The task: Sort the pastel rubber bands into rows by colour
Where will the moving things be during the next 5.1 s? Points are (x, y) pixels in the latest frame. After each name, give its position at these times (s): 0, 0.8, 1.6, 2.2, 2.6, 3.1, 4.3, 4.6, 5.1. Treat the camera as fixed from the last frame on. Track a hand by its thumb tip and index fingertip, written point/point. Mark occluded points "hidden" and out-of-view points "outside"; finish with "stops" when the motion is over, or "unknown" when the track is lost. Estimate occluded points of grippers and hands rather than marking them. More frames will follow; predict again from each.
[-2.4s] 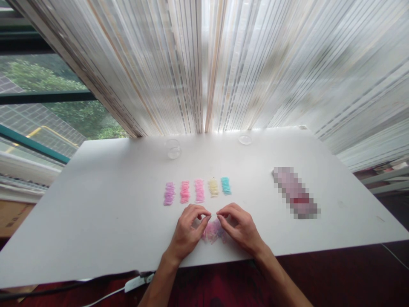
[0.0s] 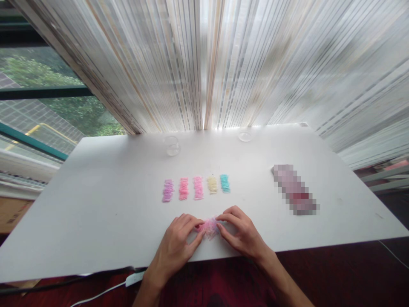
purple rubber band: hidden (209, 226) (209, 226) (166, 202) (165, 200) (167, 199) hidden hidden hidden
left hand: (202, 230)/(206, 228) (205, 229)/(208, 229) (205, 228)/(207, 227) (161, 206)/(163, 204) (158, 201)/(161, 199) (163, 200)/(164, 196) (197, 228)/(201, 226) (198, 227)/(201, 226) (206, 227)/(208, 226)
right hand: (220, 224)/(215, 221) (215, 230)/(210, 226) (216, 227)/(212, 226) (229, 215)/(224, 213) (229, 214)/(224, 212) (228, 214)/(224, 213) (228, 215)/(223, 215) (228, 215)/(223, 215) (215, 227)/(213, 227)

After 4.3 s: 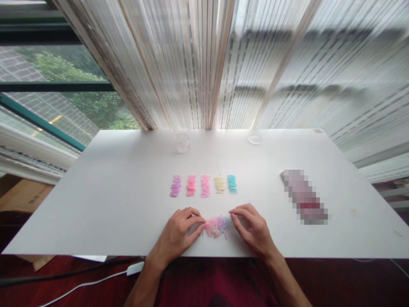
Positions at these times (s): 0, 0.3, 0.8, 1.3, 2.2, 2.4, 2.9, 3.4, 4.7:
coral pink rubber band: hidden hidden (216, 221) (216, 220) (215, 221) (215, 220) (214, 219) (204, 212) (191, 195)
left hand: (202, 224)/(206, 223) (203, 223)/(206, 223) (211, 224)/(214, 224) (209, 225)/(212, 222) (211, 223)/(212, 223) (210, 223)/(211, 223) (208, 222)/(211, 221) (197, 213)/(200, 213) (191, 205)/(194, 202)
right hand: (234, 215)/(229, 214) (234, 215)/(229, 214) (221, 225)/(218, 225) (225, 221)/(222, 220) (221, 222)/(217, 221) (221, 222)/(217, 223) (220, 221)/(217, 221) (222, 217)/(218, 216) (235, 212)/(232, 213)

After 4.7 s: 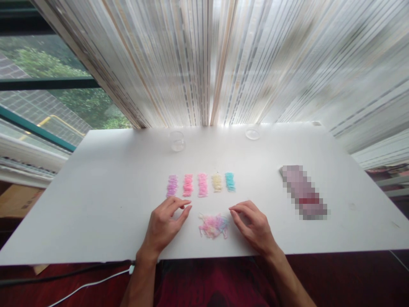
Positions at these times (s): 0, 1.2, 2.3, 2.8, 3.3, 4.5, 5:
light pink rubber band: hidden hidden (211, 222) (215, 219) (213, 224) (201, 195) (202, 195)
left hand: (187, 206)/(191, 203) (200, 227)/(203, 228) (204, 223)/(205, 224) (210, 226)/(212, 220) (209, 226)/(212, 226) (196, 195)/(197, 193) (197, 194)/(197, 193)
right hand: (234, 211)/(230, 212) (233, 212)/(229, 213) (219, 225)/(216, 227) (222, 221)/(218, 223) (218, 227)/(214, 225) (233, 213)/(229, 212) (234, 211)/(229, 211)

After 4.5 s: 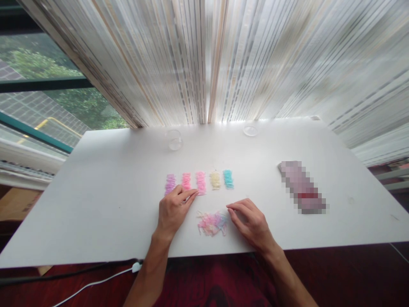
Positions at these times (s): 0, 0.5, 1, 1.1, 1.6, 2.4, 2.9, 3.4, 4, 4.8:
pale yellow rubber band: hidden hidden hidden hidden hidden hidden (212, 216) (214, 217) (213, 215) (217, 189)
left hand: (195, 193)/(196, 191) (196, 193)/(196, 192) (195, 206)/(199, 202) (196, 215)/(201, 213) (195, 215)/(199, 213) (194, 214)/(198, 215) (206, 221)/(210, 220) (209, 222)/(212, 221) (206, 219)/(209, 218) (195, 211)/(197, 211)
right hand: (232, 210)/(228, 209) (233, 209)/(228, 208) (233, 208)/(228, 209) (233, 208)/(228, 209) (232, 209)/(228, 209) (232, 208)/(228, 209) (219, 222)/(215, 220) (219, 219)/(216, 220) (218, 217)/(217, 219) (222, 190)/(220, 191)

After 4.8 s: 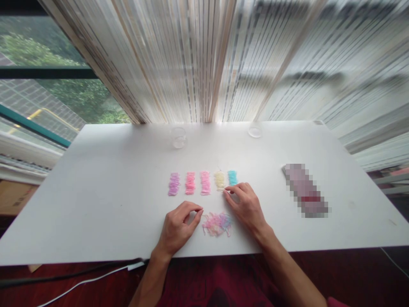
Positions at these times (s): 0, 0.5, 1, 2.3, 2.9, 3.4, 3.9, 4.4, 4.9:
left hand: (200, 211)/(201, 212) (198, 213)/(201, 212) (200, 214)/(202, 216) (212, 214)/(214, 212) (212, 214)/(214, 213) (211, 213)/(212, 214) stops
right hand: (227, 191)/(225, 191) (226, 196)/(221, 195) (231, 200)/(224, 199) (224, 212)/(221, 215) (220, 215)/(217, 213) (222, 214)/(219, 215) stops

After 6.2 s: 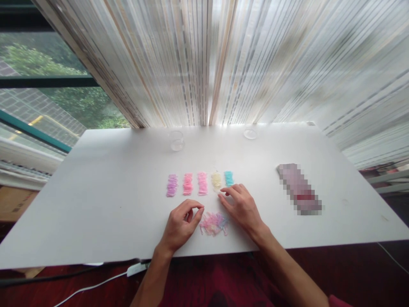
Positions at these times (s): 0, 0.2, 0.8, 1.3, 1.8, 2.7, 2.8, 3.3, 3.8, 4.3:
left hand: (202, 209)/(203, 210) (200, 209)/(202, 210) (200, 209)/(202, 211) (196, 217)/(201, 212) (200, 218)/(204, 218) (209, 217)/(212, 217) stops
right hand: (223, 195)/(221, 193) (222, 192)/(219, 195) (225, 189)/(223, 189) (227, 207)/(223, 205) (225, 215)/(221, 214) (218, 216)/(215, 216) stops

